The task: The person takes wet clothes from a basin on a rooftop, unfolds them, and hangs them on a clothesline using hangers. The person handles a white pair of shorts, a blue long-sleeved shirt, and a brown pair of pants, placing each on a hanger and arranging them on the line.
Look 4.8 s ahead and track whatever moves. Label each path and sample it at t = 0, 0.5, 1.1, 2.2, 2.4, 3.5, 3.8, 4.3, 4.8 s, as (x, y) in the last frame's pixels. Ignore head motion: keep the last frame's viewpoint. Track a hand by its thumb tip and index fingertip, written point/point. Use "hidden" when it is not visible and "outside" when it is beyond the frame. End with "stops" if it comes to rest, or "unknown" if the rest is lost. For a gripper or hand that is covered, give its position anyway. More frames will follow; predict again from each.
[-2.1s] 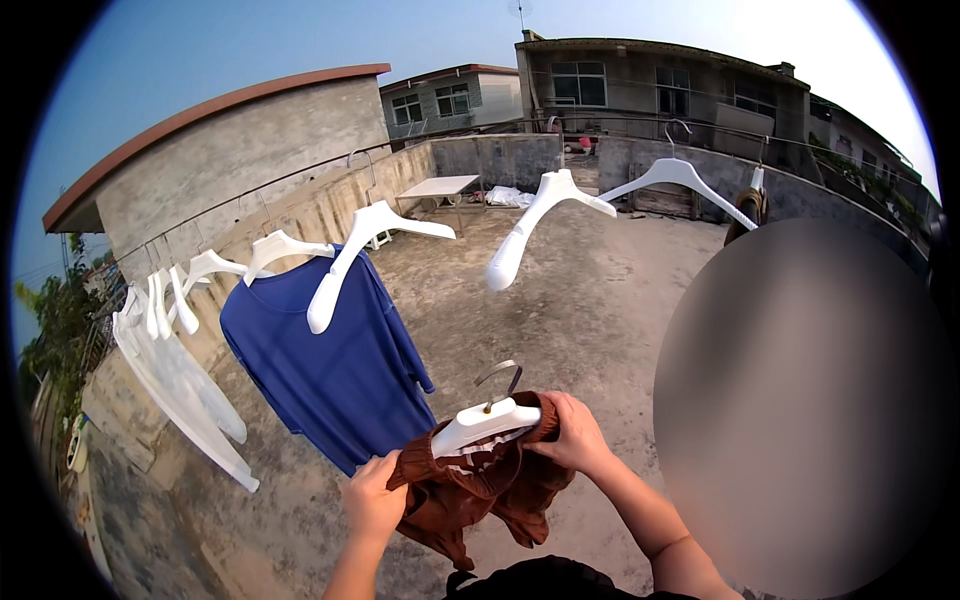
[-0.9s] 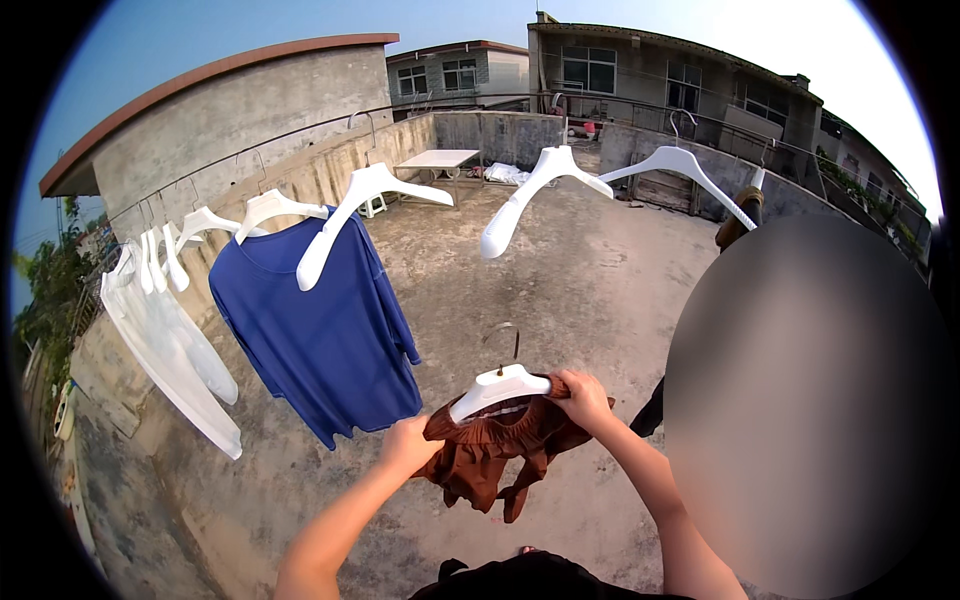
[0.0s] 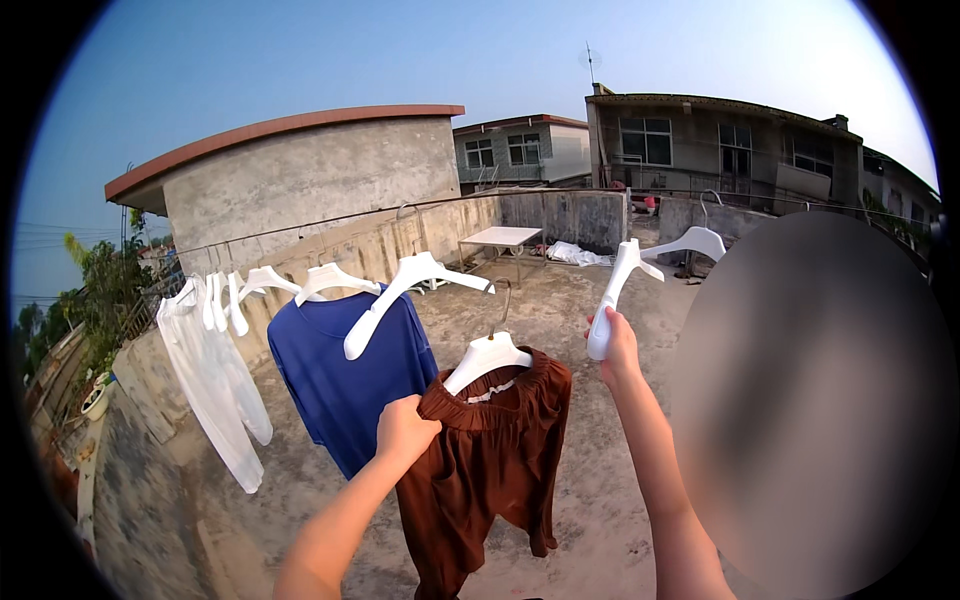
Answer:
brown pants: (483, 457) (517, 386) (527, 370) (515, 377) (514, 379) (496, 409) (507, 405) (517, 417) (517, 421)
white plastic hanger: (489, 354) (515, 269) stops
white plastic hanger: (624, 262) (699, 265) (690, 267) (688, 259) stops
left hand: (435, 419)/(424, 415) (483, 331)/(468, 328) (499, 338)/(483, 333) (473, 479)/(469, 476) (472, 486)/(468, 479) (449, 507)/(444, 497) (444, 507)/(439, 502) (450, 505)/(442, 500) (471, 537)/(464, 532)
right hand: (607, 308)/(597, 310) (713, 310)/(698, 315) (709, 310)/(690, 314) (631, 476)/(624, 472) (602, 497)/(599, 493) (556, 475)/(557, 477) (591, 474)/(592, 476) (587, 497)/(586, 494) (569, 535)/(569, 521)

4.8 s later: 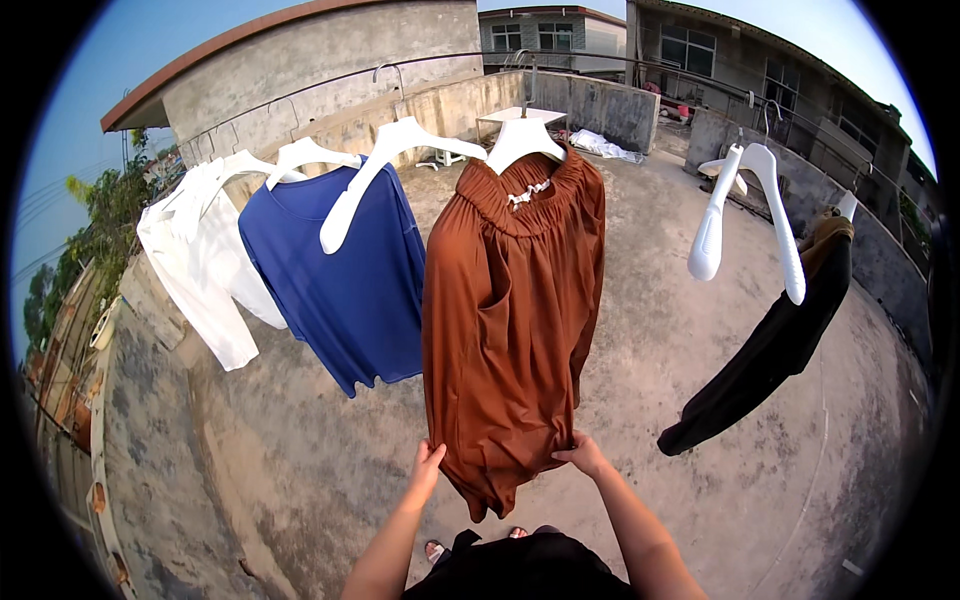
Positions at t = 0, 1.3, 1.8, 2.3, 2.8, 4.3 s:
brown pants: (507, 322) (494, 318) (506, 305) (506, 274) (506, 274) (556, 303)
left hand: (449, 447)/(442, 440) (433, 460)/(424, 460) (444, 456)/(436, 452) (424, 455)/(419, 442) (390, 460)/(384, 448) (590, 518)/(569, 502)
right hand: (552, 455)/(554, 438) (546, 441)/(551, 439) (547, 438)/(549, 429) (535, 433)/(536, 425) (539, 427)/(541, 418) (644, 421)/(631, 416)

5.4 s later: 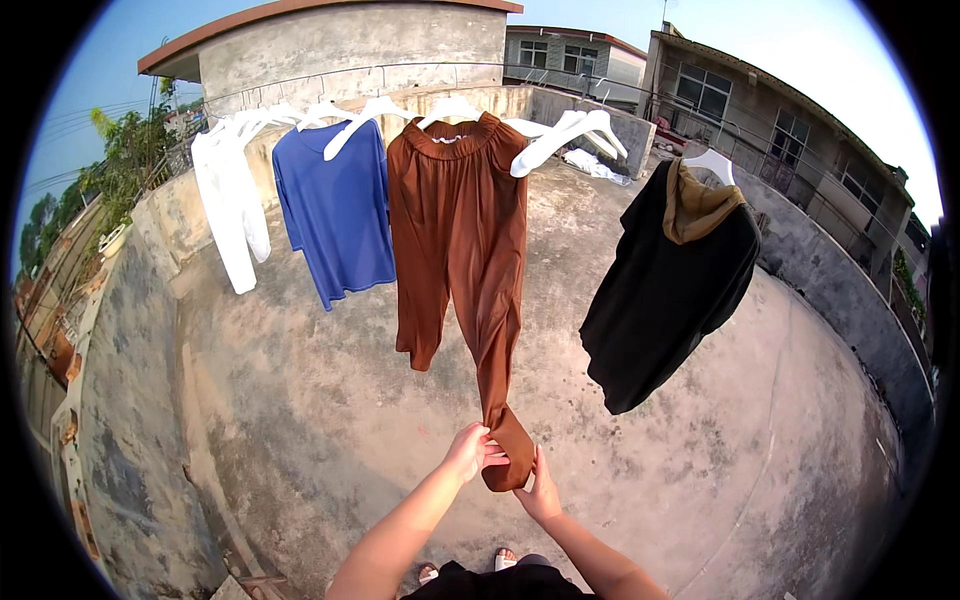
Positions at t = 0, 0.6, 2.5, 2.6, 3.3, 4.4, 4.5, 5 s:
brown pants: (462, 247) (455, 248) (463, 291) (464, 290) (437, 310) (450, 313) stops
left hand: (485, 426)/(495, 424) (492, 497)/(484, 472) (431, 481)/(429, 470) (427, 481)/(425, 470) (377, 530)/(375, 522) (390, 491)/(384, 484) (389, 492)/(384, 484) (391, 498)/(390, 491)
right hand: (513, 488)/(540, 445) (533, 467)/(524, 458) (556, 491)/(548, 471) (553, 492)/(545, 475) (495, 535)/(489, 528) (541, 522)/(534, 512) (542, 519)/(537, 511) (530, 510)/(538, 506)

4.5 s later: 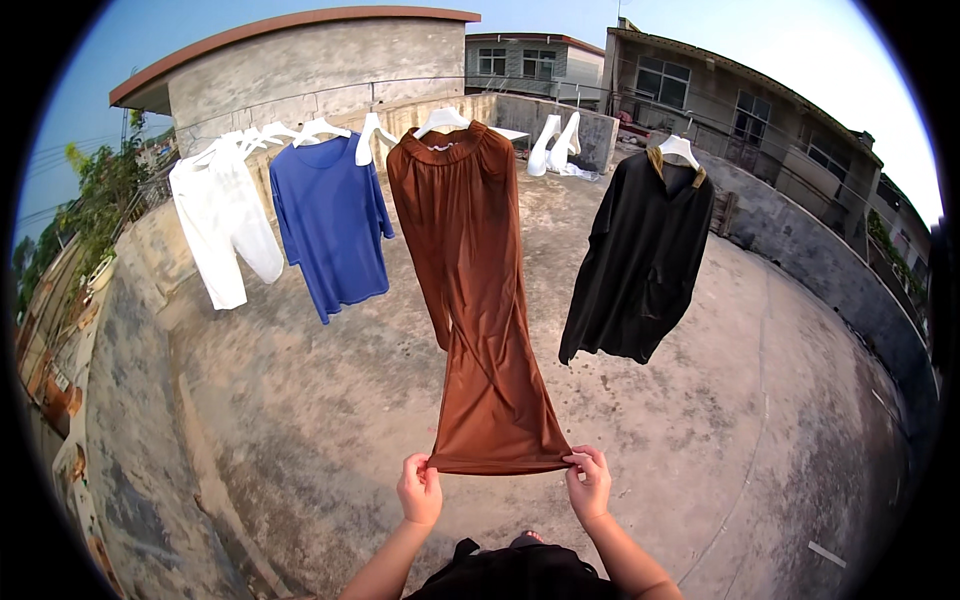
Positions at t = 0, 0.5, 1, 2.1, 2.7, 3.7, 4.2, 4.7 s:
brown pants: (474, 285) (472, 285) (470, 283) (462, 280) (451, 289) (445, 255) (447, 242) (467, 222)
left hand: (430, 465)/(425, 457) (431, 473)/(430, 466) (427, 470)/(418, 467) (426, 490)/(417, 486) (409, 453)/(414, 462) (414, 471)/(424, 471) (443, 459)/(449, 463) (496, 347)/(505, 346)
right hand: (575, 466)/(569, 458) (561, 463)/(568, 457) (548, 473)/(553, 467) (541, 489)/(534, 467) (513, 442)/(518, 455) (494, 362)/(486, 365) (510, 347)/(500, 337) (537, 333)/(523, 325)

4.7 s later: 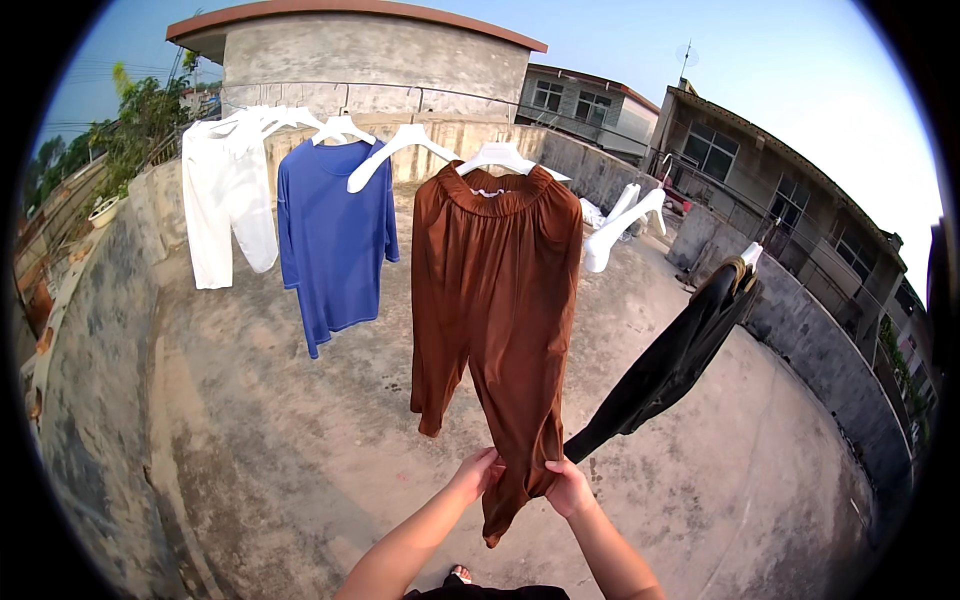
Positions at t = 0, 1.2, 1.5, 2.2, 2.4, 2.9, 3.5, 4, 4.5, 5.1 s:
brown pants: (498, 307) (475, 308) (479, 291) (450, 265) stops
left hand: (494, 449)/(505, 448) (415, 453)/(418, 461) (393, 457)/(387, 455) (286, 447)/(263, 424) (252, 447)/(226, 421) (196, 421)/(167, 403) unknown
right hand: (549, 463)/(534, 442) (556, 453)/(554, 465) (557, 449)/(559, 450) (478, 434)/(489, 426) (416, 418)/(430, 407) (289, 361)/(301, 344) (199, 315)/(204, 301) (164, 273)/(173, 267) (154, 246)/(159, 240) (148, 225)/(154, 219)

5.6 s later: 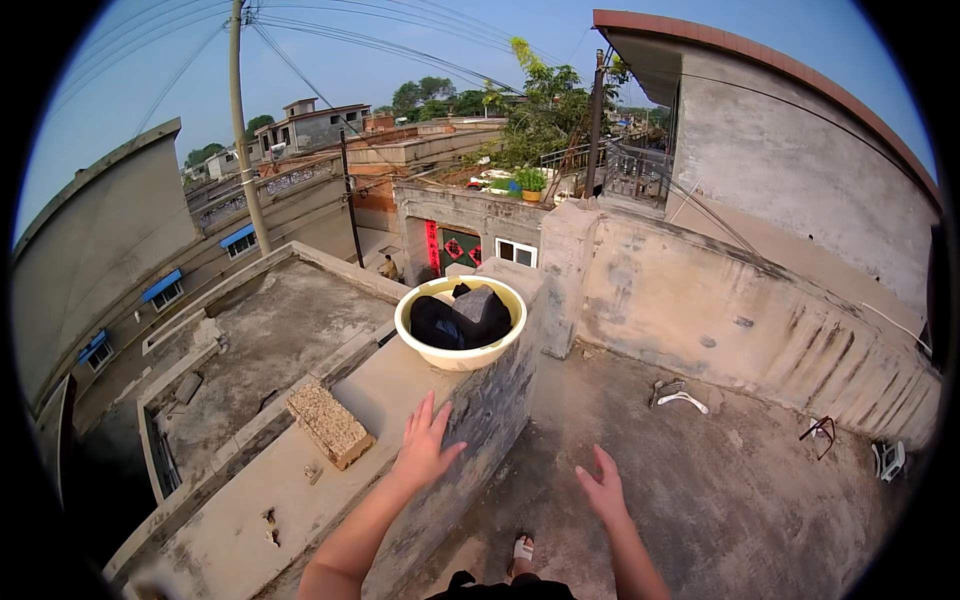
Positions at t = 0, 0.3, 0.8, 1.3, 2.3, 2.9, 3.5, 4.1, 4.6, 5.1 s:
small black garment: (480, 312) (480, 312) (485, 313) (489, 234) (682, 556) hidden hidden hidden hidden hidden
left hand: (462, 446)/(449, 406) (488, 354)/(475, 326) (477, 332)/(472, 307) (462, 218)/(465, 213) (626, 504)/(631, 504) unknown
right hand: (577, 472)/(596, 447) (572, 400)/(583, 379) (589, 418)/(595, 405) (580, 421)/(581, 409) (703, 548)/(705, 546) unknown

